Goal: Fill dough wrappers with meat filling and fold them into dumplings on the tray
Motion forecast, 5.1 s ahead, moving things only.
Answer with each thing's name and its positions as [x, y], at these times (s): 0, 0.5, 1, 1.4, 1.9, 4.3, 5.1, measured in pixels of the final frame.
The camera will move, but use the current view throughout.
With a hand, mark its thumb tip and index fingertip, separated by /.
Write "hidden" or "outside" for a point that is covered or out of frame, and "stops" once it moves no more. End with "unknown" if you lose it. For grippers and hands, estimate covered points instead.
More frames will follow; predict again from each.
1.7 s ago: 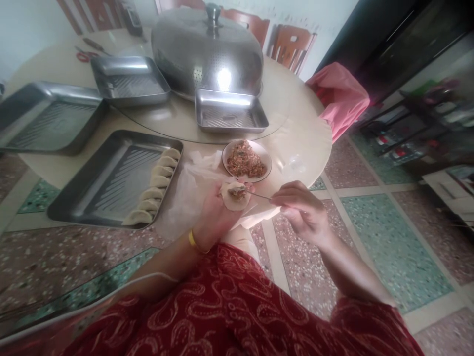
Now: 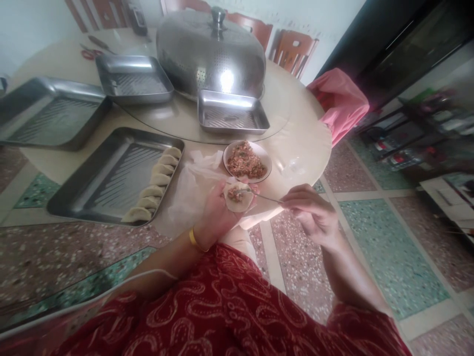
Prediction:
metal spoon: [264, 197] [264, 197] [267, 197] [259, 201] [257, 202] [282, 175] [282, 175]
dough dumpling wrapper: [238, 197] [239, 197] [239, 197] [239, 198] [240, 199] [248, 197] [258, 206]
left hand: [226, 180]/[246, 180] [227, 178]/[246, 179] [230, 178]/[246, 179] [228, 179]/[248, 180] [229, 180]/[249, 183] [236, 177]/[257, 178] [247, 179]/[279, 185]
right hand: [292, 213]/[280, 208] [292, 213]/[280, 206] [297, 215]/[287, 210] [289, 228]/[276, 223] [283, 226]/[271, 222] [310, 167]/[300, 161] [288, 215]/[271, 188]

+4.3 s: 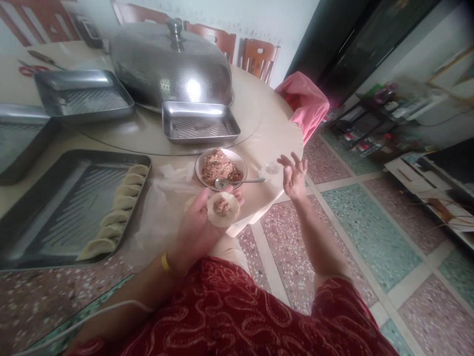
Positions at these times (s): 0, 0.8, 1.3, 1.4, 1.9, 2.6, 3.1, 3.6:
dough dumpling wrapper: [223, 209] [233, 216] [229, 212] [228, 209] [228, 202] [227, 198] [228, 198] [229, 202]
left hand: [208, 190]/[231, 187] [219, 190]/[251, 192] [212, 187]/[244, 189] [209, 185]/[241, 186] [207, 179]/[237, 178] [208, 178]/[235, 178] [209, 178]/[238, 174] [208, 183]/[236, 175]
right hand: [282, 168]/[273, 163] [261, 222]/[243, 197] [265, 233]/[247, 204] [262, 236]/[245, 206] [257, 249]/[242, 226] [276, 169]/[269, 168] [260, 231]/[246, 214] [230, 254]/[218, 230]

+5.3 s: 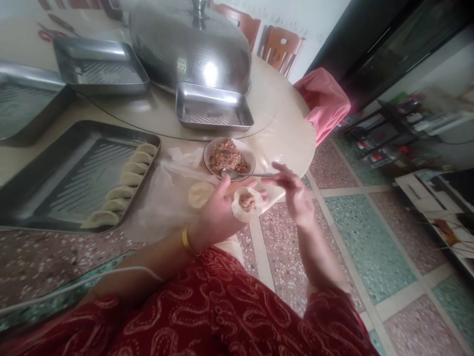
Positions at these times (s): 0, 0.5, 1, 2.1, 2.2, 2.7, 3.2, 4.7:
dough dumpling wrapper: [247, 205] [248, 219] [247, 220] [240, 210] [240, 211] [244, 215] [238, 202] [244, 215]
left hand: [229, 175]/[259, 182] [233, 185]/[270, 194] [231, 184]/[269, 198] [221, 176]/[261, 189] [222, 178]/[261, 192] [231, 184]/[262, 198] [218, 170]/[255, 180] [248, 215]/[255, 205]
right hand: [295, 191]/[263, 180] [266, 210]/[237, 213] [275, 200]/[241, 202] [284, 208]/[256, 192] [290, 193]/[262, 182] [272, 186]/[245, 177] [265, 216]/[268, 202] [241, 226]/[239, 227]

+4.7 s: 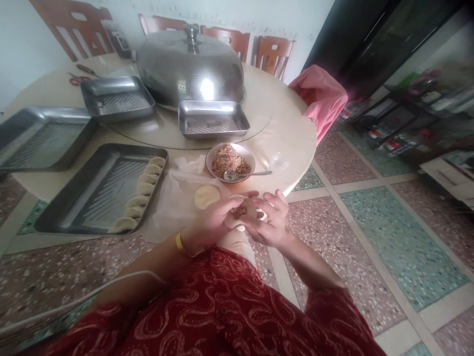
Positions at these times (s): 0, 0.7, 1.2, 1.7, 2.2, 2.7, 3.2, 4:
dough dumpling wrapper: [244, 211] [243, 215] [244, 216] [240, 214] [237, 204] [228, 205] [224, 204] [222, 207]
left hand: [247, 209]/[253, 200] [240, 201]/[255, 209] [241, 204]/[252, 215] unknown
right hand: [242, 221]/[240, 222] [244, 218]/[242, 215] [244, 215]/[236, 206] [242, 210]/[238, 211] [246, 204]/[245, 203] [234, 204]/[229, 202] [230, 202]/[227, 200] [222, 208]/[222, 200]

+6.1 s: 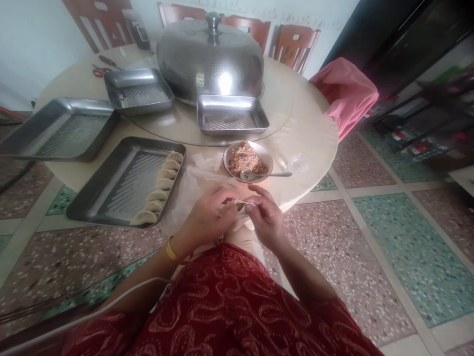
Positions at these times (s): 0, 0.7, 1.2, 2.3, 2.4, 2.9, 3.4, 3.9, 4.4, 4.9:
dough dumpling wrapper: [240, 208] [241, 210] [236, 209] [237, 212] [235, 211] [236, 208] [235, 206] [234, 205] [232, 205] [237, 197]
left hand: [236, 203]/[238, 202] [232, 201]/[233, 200] [229, 206]/[230, 209] [233, 213]/[235, 212] [234, 213]/[233, 210] [233, 207]/[232, 209] [233, 206]/[232, 203] [230, 210]/[227, 206] [223, 207]/[223, 190] [236, 195]/[238, 187]
right hand: [247, 205]/[242, 206] [247, 208]/[241, 208] [245, 209]/[238, 206] [242, 211]/[234, 210] [242, 209]/[237, 207] [241, 207]/[237, 207] [241, 204]/[238, 204] [245, 202]/[240, 200] [245, 200]/[241, 199] [238, 199]/[230, 184]

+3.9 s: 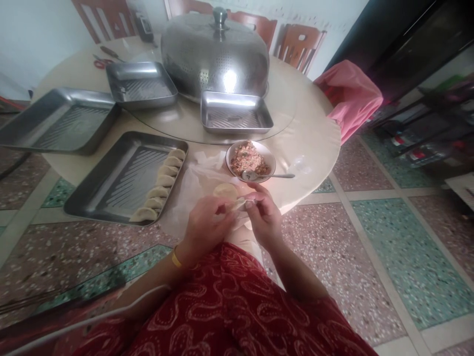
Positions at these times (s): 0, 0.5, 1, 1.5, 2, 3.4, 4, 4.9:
dough dumpling wrapper: [237, 206] [235, 205] [240, 197] [242, 203] [248, 207] [249, 210] [251, 209] [256, 212]
left hand: [232, 210]/[229, 206] [226, 207]/[226, 190] [239, 195]/[241, 187] [242, 202]/[237, 200] [247, 207]/[244, 205] [253, 212]/[245, 211] [253, 209]/[243, 208] [258, 217]/[253, 213]
right hand: [248, 203]/[243, 201] [248, 201]/[245, 200] [240, 199]/[233, 184] [259, 201]/[254, 189] [263, 214]/[256, 210] [254, 225]/[246, 209] [255, 226]/[253, 207] [266, 212]/[264, 211]

